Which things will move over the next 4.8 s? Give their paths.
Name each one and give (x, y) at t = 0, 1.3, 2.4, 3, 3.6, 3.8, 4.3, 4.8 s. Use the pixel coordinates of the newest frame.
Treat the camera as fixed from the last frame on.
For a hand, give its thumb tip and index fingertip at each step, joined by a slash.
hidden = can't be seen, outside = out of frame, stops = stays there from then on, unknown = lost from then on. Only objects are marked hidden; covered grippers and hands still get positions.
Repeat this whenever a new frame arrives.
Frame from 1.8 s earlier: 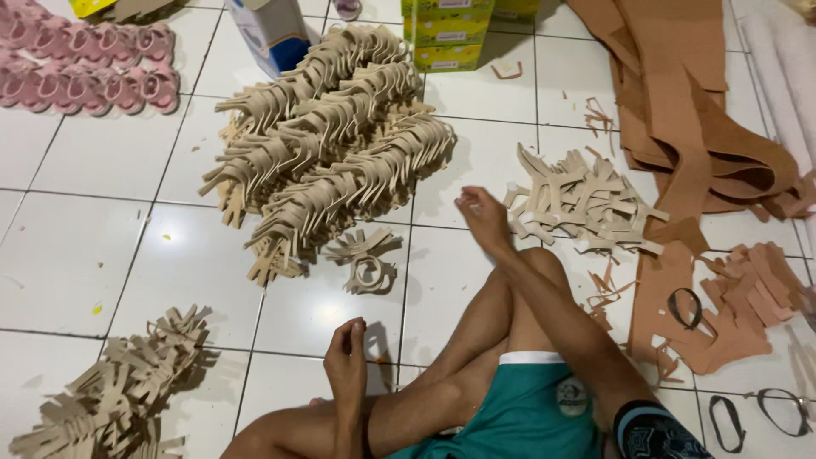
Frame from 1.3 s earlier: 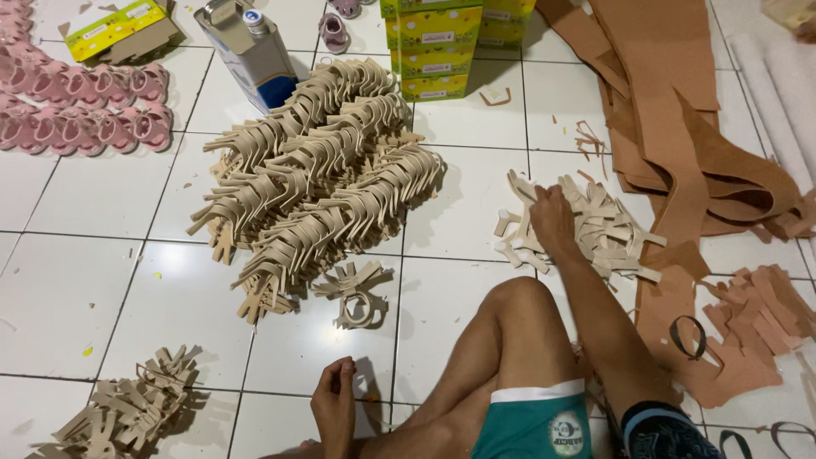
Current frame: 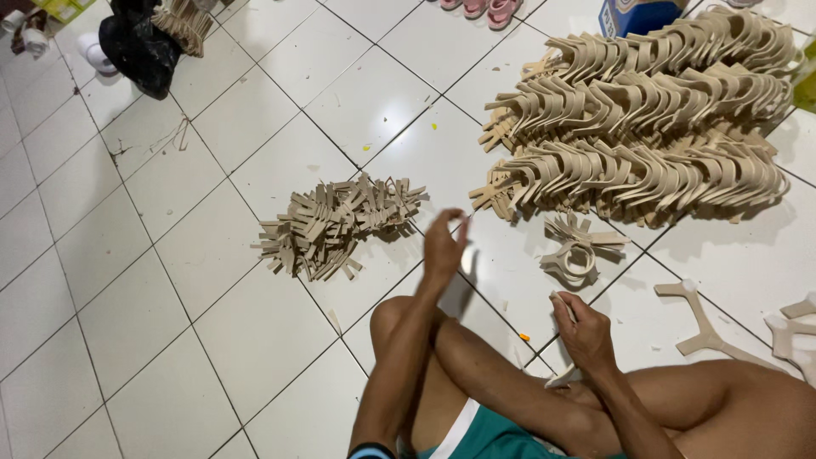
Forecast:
beige Y-shaped ankle strap: (565, 357) (561, 384) (564, 390) (549, 348) (534, 351) (533, 349) (533, 317) (537, 316)
beige woven sandal front piece: hidden (536, 274) (538, 307) (542, 280) (529, 286) (540, 278) (542, 274) (526, 281)
left hand: (468, 221)/(464, 213) (516, 302)/(516, 285) (521, 331)/(522, 315) (500, 297)/(493, 292) (529, 330)/(550, 318) (537, 343)/(549, 329) (516, 312)/(521, 306) (523, 313)/(531, 313)
right hand: (554, 301)/(555, 293) (540, 312)/(535, 309) (535, 340)/(535, 330) (525, 319)/(530, 302) (543, 304)/(539, 292) (550, 300)/(545, 293) (543, 309)/(538, 298) (541, 308)/(545, 300)

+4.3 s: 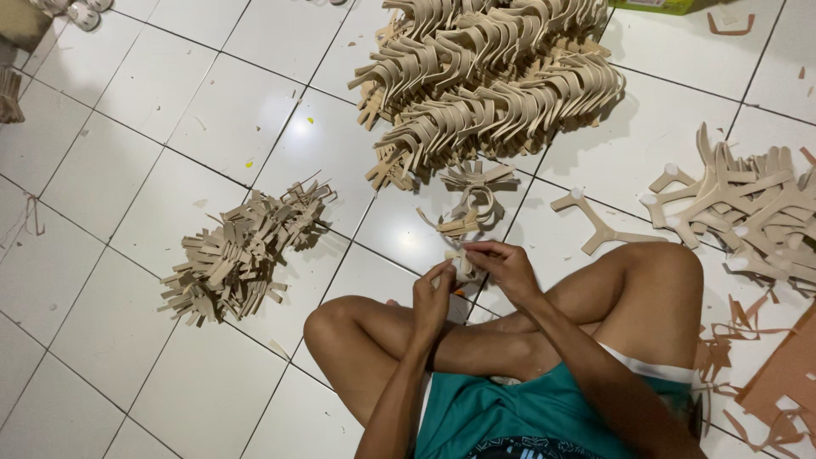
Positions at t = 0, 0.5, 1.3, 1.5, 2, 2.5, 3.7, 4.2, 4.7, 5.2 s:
beige Y-shaped ankle strap: (467, 265) (468, 264) (474, 203) (485, 202) stops
beige woven sandal front piece: (462, 224) (448, 236) (483, 167) stops
beige Y-shaped ankle strap: (603, 233) (603, 233) (603, 233) (603, 233) (560, 237) (471, 270) (516, 276) (507, 303) (516, 310) (512, 312)
thin brown tie string: hidden hidden hidden hidden hidden (321, 191) (321, 191) (321, 191) (321, 191) (372, 221)
left hand: (451, 267)/(455, 259) (454, 266)/(463, 263) (422, 253)/(437, 247) (435, 257)/(446, 255) (456, 257)/(460, 255) (440, 233)/(434, 218) (472, 224)/(459, 194) (459, 232)/(451, 210) (322, 197)/(313, 190) (365, 231)/(360, 232)
right hand: (472, 256)/(466, 246) (469, 255)/(472, 247) (486, 189)/(489, 175) (510, 195)/(520, 181) (560, 238)/(556, 212) (479, 302)/(460, 292) (497, 237)/(499, 231) (489, 237)/(487, 231) (487, 242)/(482, 237) (479, 247)/(476, 240)

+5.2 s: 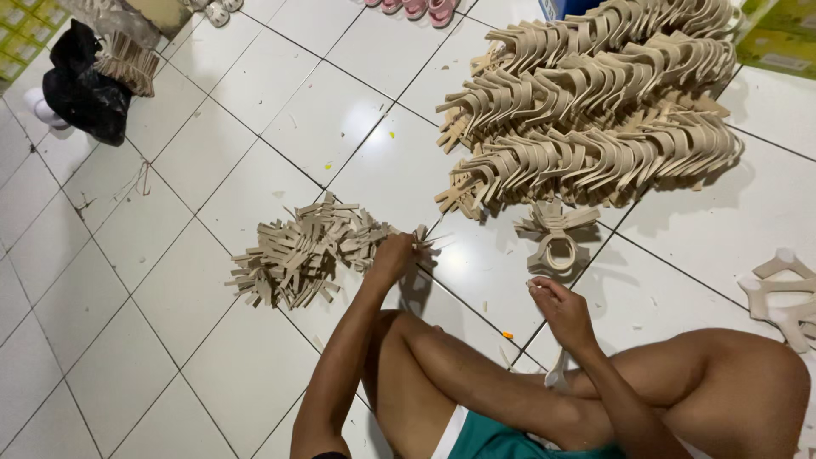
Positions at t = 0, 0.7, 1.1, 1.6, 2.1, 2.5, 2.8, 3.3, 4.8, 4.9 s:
beige Y-shaped ankle strap: (558, 370) (557, 368) (569, 369) (562, 362) (562, 362) (559, 372) (564, 378) (565, 385) (570, 398) (569, 398)
beige woven sandal front piece: hidden (398, 253) (398, 253) (408, 247) (403, 246) (492, 259) (510, 260) (514, 272) (531, 308) (533, 308)
thin brown tie string: (430, 242) (316, 323) hidden hidden hidden hidden hidden hidden hidden hidden
left hand: (420, 250)/(415, 250) (314, 334)/(312, 341) outside/(700, 457) (431, 269)/(425, 263) (430, 267)/(416, 252) (474, 270)/(471, 274) (499, 292)/(499, 274) (504, 305)/(503, 291) (513, 332)/(516, 317) (512, 331)/(517, 318)
right hand: (535, 292)/(532, 284) (526, 292)/(524, 289) (531, 293)/(531, 290) (528, 288)/(527, 286) (536, 284)/(533, 283) (537, 290)/(533, 288) (534, 294)/(529, 296) (522, 309)/(516, 301) (525, 337)/(522, 325) (524, 336)/(523, 327)

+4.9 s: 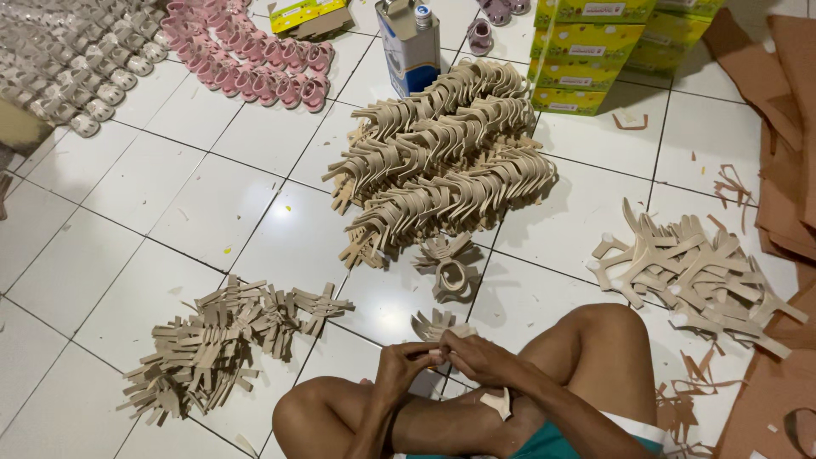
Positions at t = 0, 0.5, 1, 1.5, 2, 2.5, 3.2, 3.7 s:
beige Y-shaped ankle strap: (498, 402) (496, 403) (493, 402) (475, 386) (457, 370) (435, 336) (432, 341) (453, 342)
beige woven sandal front piece: (442, 328) (442, 333) (439, 320) (437, 318) (425, 328) (437, 306) (429, 296) (435, 312)
left hand: (438, 357)/(440, 344) (435, 359)/(437, 345) (429, 342)/(434, 333) (412, 334)/(408, 324) (444, 359)/(453, 337) (442, 342)/(441, 335) (436, 333)/(444, 333) (442, 332)/(443, 332)
right hand: (449, 358)/(446, 350) (438, 362)/(446, 355) (440, 348)/(437, 335) (441, 335)/(441, 329) (449, 322)/(445, 328) (457, 312)/(450, 316) (447, 328)/(443, 318) (452, 329)/(446, 318)

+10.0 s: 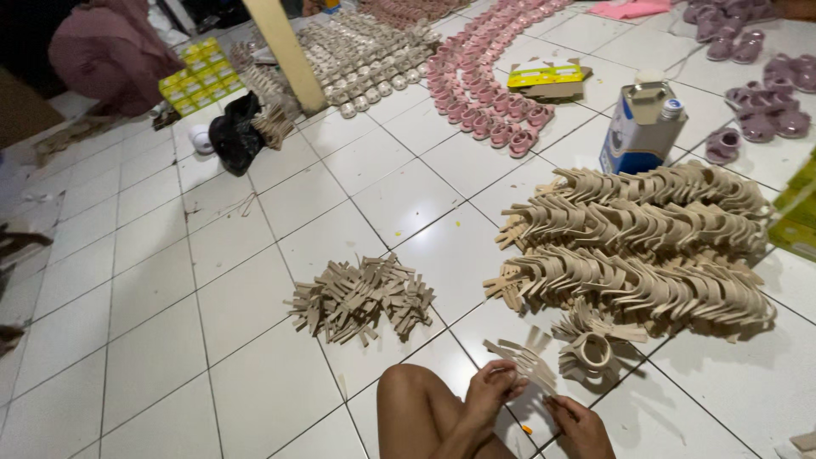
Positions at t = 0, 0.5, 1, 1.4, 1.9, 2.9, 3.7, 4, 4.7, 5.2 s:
beige woven sandal front piece: (525, 360) (562, 374) (556, 375) (550, 383) (556, 396) (514, 380) (521, 389) (526, 394) (529, 417) (533, 408)
left hand: (514, 370)/(515, 364) (550, 403)/(550, 387) (545, 396)/(548, 391) (539, 414)/(542, 404) (542, 426)/(542, 410) (497, 397)/(498, 399) (505, 403)/(511, 396) (511, 410)/(516, 403) (519, 435)/(523, 425) (524, 430)/(527, 422)
right hand: (544, 394)/(540, 393) (561, 395)/(554, 389) (562, 403)/(551, 398) (559, 416)/(549, 425) (550, 423)/(549, 422) (514, 399)/(519, 396) (535, 416)/(541, 404) (530, 424)/(535, 413) (530, 448)/(537, 442) (530, 446)/(531, 430)

